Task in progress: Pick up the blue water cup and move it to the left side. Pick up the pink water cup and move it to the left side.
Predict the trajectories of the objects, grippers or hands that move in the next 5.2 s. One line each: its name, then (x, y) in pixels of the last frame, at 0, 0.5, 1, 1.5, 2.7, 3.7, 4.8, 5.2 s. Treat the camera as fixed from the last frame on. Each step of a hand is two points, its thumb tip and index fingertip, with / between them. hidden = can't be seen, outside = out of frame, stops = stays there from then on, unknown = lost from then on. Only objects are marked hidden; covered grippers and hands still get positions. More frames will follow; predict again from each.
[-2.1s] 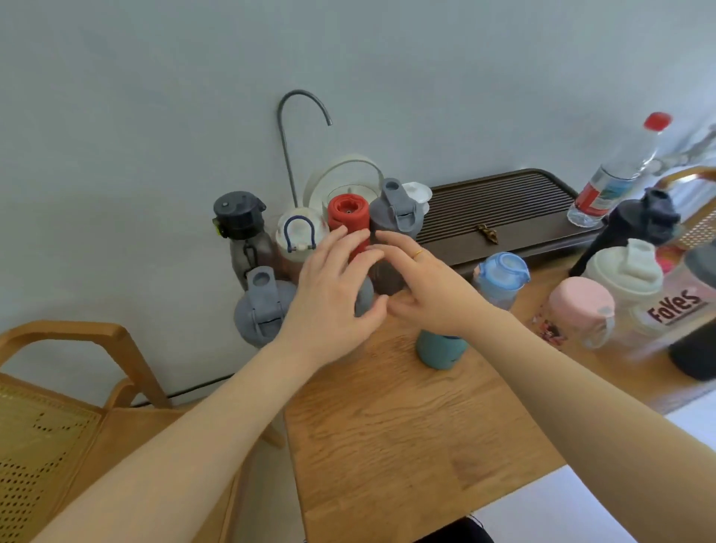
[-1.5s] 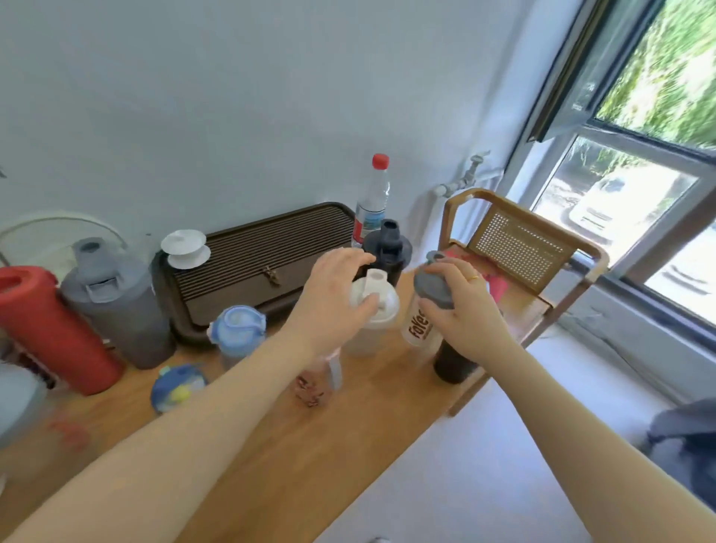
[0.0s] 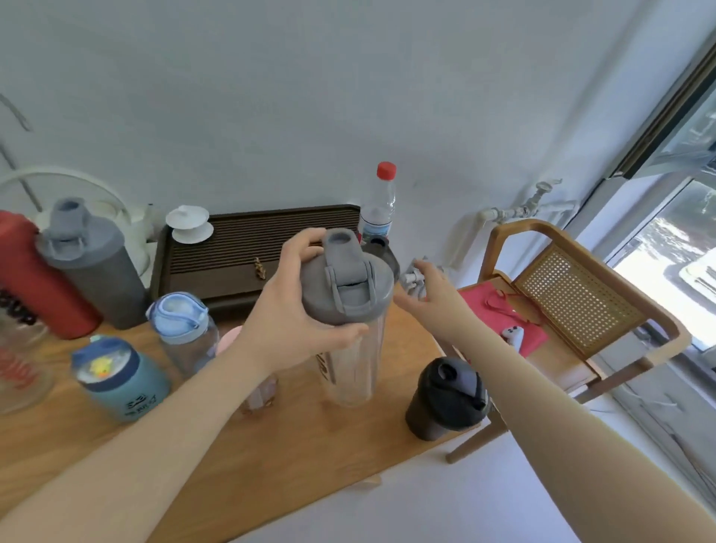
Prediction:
gray-lidded clear FoYes shaker: (349, 319) (284, 337) (245, 302) outside outside outside (52, 372) (87, 343)
tall black shaker: (380, 257) (365, 279) (377, 194) (17, 205) outside outside (98, 342) (121, 333)
left hand: (368, 330)/(335, 229) (297, 328)/(260, 239) (242, 266)/(217, 181) outside outside outside (23, 408)/(29, 311) (60, 363)/(74, 279)
right hand: (391, 290)/(413, 257) (346, 285)/(371, 234) (363, 188)/(383, 100) outside (21, 330)/(54, 311) outside (100, 355)/(79, 298) (119, 344)/(100, 285)

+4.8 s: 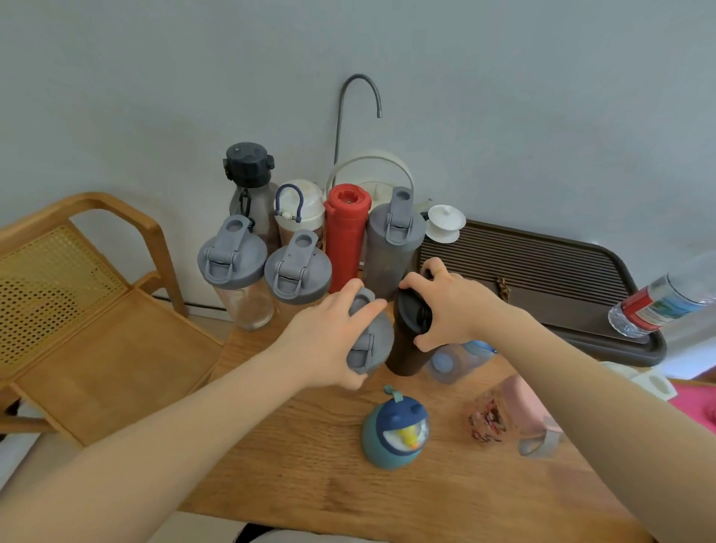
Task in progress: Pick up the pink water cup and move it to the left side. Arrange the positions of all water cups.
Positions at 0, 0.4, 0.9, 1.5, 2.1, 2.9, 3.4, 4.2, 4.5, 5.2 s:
clear shaker with gray lid: (239, 278) (239, 278) (239, 278) (239, 278) (252, 269) (238, 264) stops
gray-lidded clear FoYes shaker: (367, 338) (379, 317) (386, 288) (386, 288) (386, 288) (365, 288) (371, 290) (362, 283) stops
tall black shaker: (412, 330) (427, 328) (427, 318) (432, 305) (432, 305) (432, 305) (421, 314) (419, 301) stops
white shaker: (638, 386) (638, 386) (638, 386) (638, 386) (638, 386) (638, 386) (638, 386) (638, 386) (638, 386) (607, 410)
short black shaker: outside outside outside outside outside outside outside outside outside (695, 534)
translucent light blue bottle: (459, 359) (459, 359) (459, 359) (459, 359) (459, 359) (459, 359) (459, 359) (475, 343) stops
left hand: (368, 370)/(387, 289) (380, 336)/(408, 267) (398, 316)/(419, 239) (251, 290)/(231, 204) (254, 273)/(243, 206) (290, 301)/(304, 248) (376, 298)/(387, 250) (391, 317)/(399, 272) (497, 347)/(512, 303) (648, 441)/(642, 361)
right hand: (415, 344)/(400, 283) (427, 339)/(416, 277) (419, 327)/(420, 262) (276, 306)/(282, 232) (291, 293)/(290, 235) (360, 302)/(373, 236) (423, 335)/(426, 267) (479, 347)/(480, 292) (515, 341)/(538, 287) outside

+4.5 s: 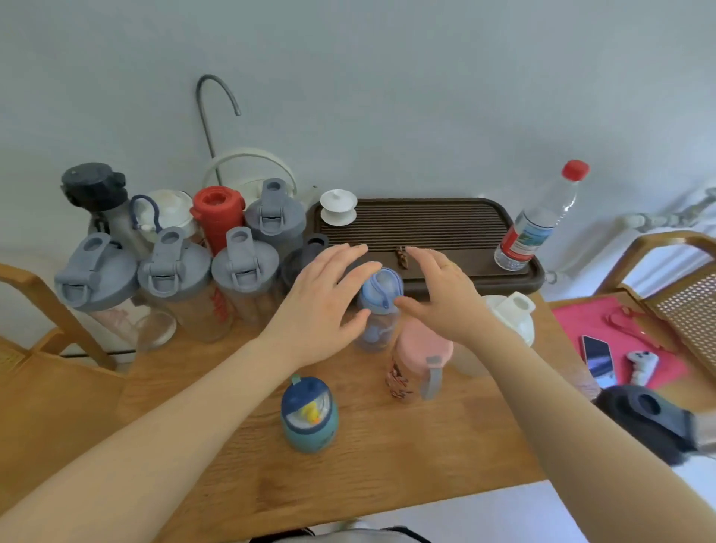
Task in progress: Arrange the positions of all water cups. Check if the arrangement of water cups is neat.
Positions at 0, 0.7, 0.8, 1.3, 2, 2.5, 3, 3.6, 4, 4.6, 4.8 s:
white shaker: (503, 328) (494, 337) (494, 339) (490, 346) (537, 308) (286, 326) (82, 412) (111, 433) (130, 443) (116, 391) (126, 374)
short black shaker: (643, 423) (592, 422) (571, 404) (539, 392) (588, 349) (405, 291) (160, 356) (180, 361) (183, 367) (202, 362) (204, 357)
left hand: (366, 307)/(375, 264) (523, 354)/(511, 288) (524, 360)/(512, 297) (504, 376)/(541, 294) (573, 344)/(586, 229) (311, 376)/(260, 206) (95, 432)/(61, 319) (115, 415)/(111, 341) (125, 472)/(149, 386) (101, 439)/(99, 355) (115, 415)/(110, 356)
right hand: (394, 299)/(407, 244) (626, 449)/(636, 373) (609, 415)/(624, 369) (555, 418)/(558, 331) (644, 357)/(660, 279) (421, 287)/(398, 186) (108, 392)/(112, 298) (150, 376)/(172, 318) (159, 382)/(180, 326) (175, 387)/(243, 324) (163, 405)/(222, 347)

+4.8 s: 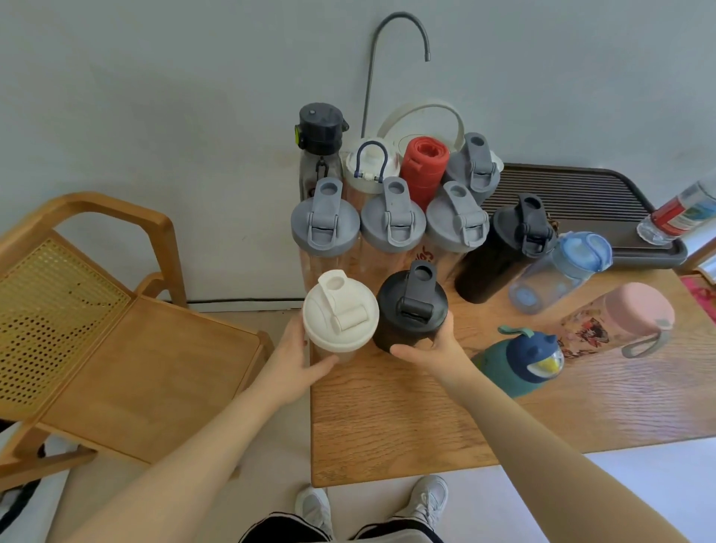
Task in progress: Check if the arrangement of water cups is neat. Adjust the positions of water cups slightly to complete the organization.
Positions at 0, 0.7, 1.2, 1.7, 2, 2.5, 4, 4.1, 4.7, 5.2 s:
white shaker: (339, 319) (333, 299) stops
short black shaker: (409, 308) (402, 298) (405, 292) stops
translucent light blue bottle: (560, 272) (560, 272) (560, 272) (554, 274) (545, 273) (567, 282) (486, 299) (487, 299) (500, 290) (500, 290)
teal kids bottle with navy lid: (519, 364) (519, 364) (519, 364) (519, 364) (519, 364) (519, 364) (496, 318) (495, 316) (505, 315) (505, 315)
left hand: (344, 356)/(322, 301) (338, 335)/(319, 277) (349, 342)/(287, 268) (544, 368)/(537, 312) (564, 384)/(553, 312) (603, 309)/(583, 224) (492, 297)/(482, 241) (491, 298)/(482, 242) (512, 334)/(522, 277) (506, 347)/(507, 285)
right hand: (389, 349)/(422, 299) (388, 335)/(406, 291) (405, 325)/(462, 266) (566, 255)/(579, 221) (561, 273)/(568, 232) (594, 304)/(589, 229) (513, 317)/(518, 279) (510, 315)/(515, 274) (608, 304)/(629, 262) (586, 339)/(603, 296)

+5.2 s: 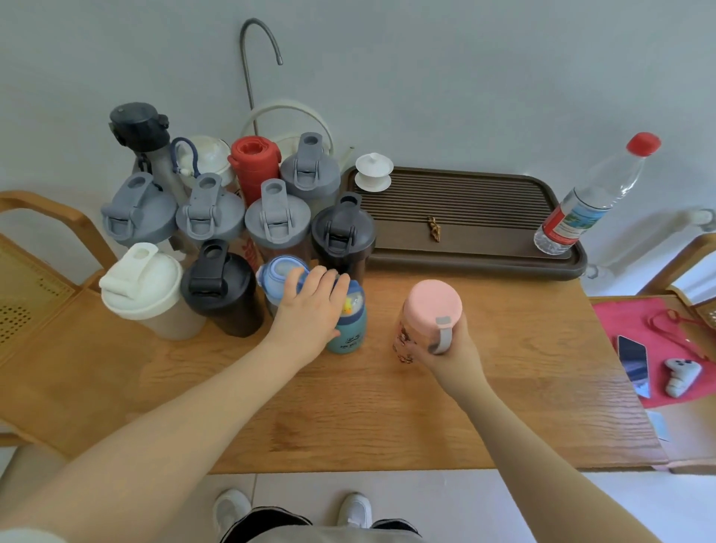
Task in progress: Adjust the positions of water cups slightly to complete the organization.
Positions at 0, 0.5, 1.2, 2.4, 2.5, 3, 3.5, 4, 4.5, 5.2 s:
short black shaker: (223, 289) (223, 289) (223, 289) (223, 289) (223, 289) (223, 289) (223, 289) (223, 289) (193, 278) (174, 307)
translucent light blue bottle: (281, 284) (281, 284) (281, 284) (281, 284) (281, 284) (281, 284) (270, 305) (173, 355) (166, 345) (200, 293)
teal kids bottle with navy lid: (348, 320) (348, 320) (364, 306) (389, 321) (388, 320) (377, 315) stops
pink cartoon bottle: (427, 321) (396, 357) (357, 364) (343, 300) stops
left hand: (325, 350)/(330, 285) (359, 340)/(347, 296) (372, 389)/(377, 307) (323, 322)/(336, 276) (322, 323)/(336, 280) (228, 293)/(207, 256) (208, 327)/(195, 274) (183, 375)/(191, 276) (163, 360)/(183, 297) (210, 296)/(199, 236)
right hand: (404, 345)/(438, 302) (381, 392)/(397, 330) (368, 329)/(376, 288) (374, 331)/(398, 297) (374, 333)/(400, 294) (338, 300)/(358, 251) (259, 306)/(267, 251) (158, 373)/(165, 304) (190, 306)/(221, 253) (236, 328)/(254, 266)

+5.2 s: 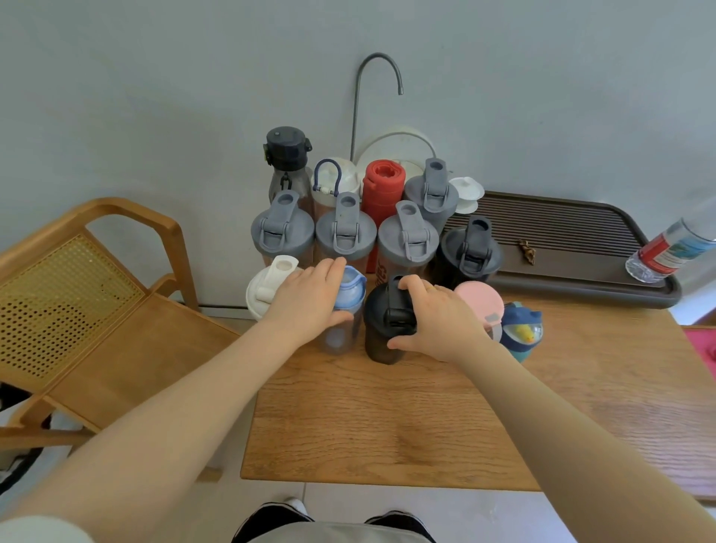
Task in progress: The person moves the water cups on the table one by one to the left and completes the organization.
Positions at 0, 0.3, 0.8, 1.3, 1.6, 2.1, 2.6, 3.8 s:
white shaker: (272, 291) (272, 291) (284, 301) (276, 340) (328, 340) (320, 361) (318, 338) (329, 308)
short black shaker: (389, 320) (381, 316) (266, 296) (266, 296) (266, 296) (266, 296) (266, 296) (328, 305)
translucent light blue bottle: (345, 306) (341, 306) (331, 307) (298, 263) (296, 263) (274, 305) (274, 304) (290, 285)
left hand: (357, 309)/(346, 251) (349, 317)/(342, 253) (301, 319)/(273, 262) (279, 377)/(274, 303) (325, 377)/(308, 300) (291, 323)/(280, 276) (289, 318)/(277, 273) (309, 325)/(309, 281)
right hand: (385, 341)/(396, 282) (381, 334)/(394, 275) (343, 320)/(350, 276) (294, 267)/(305, 216) (286, 276)/(291, 220) (258, 314)/(273, 254) (303, 360)/(303, 285) (382, 334)/(378, 299)

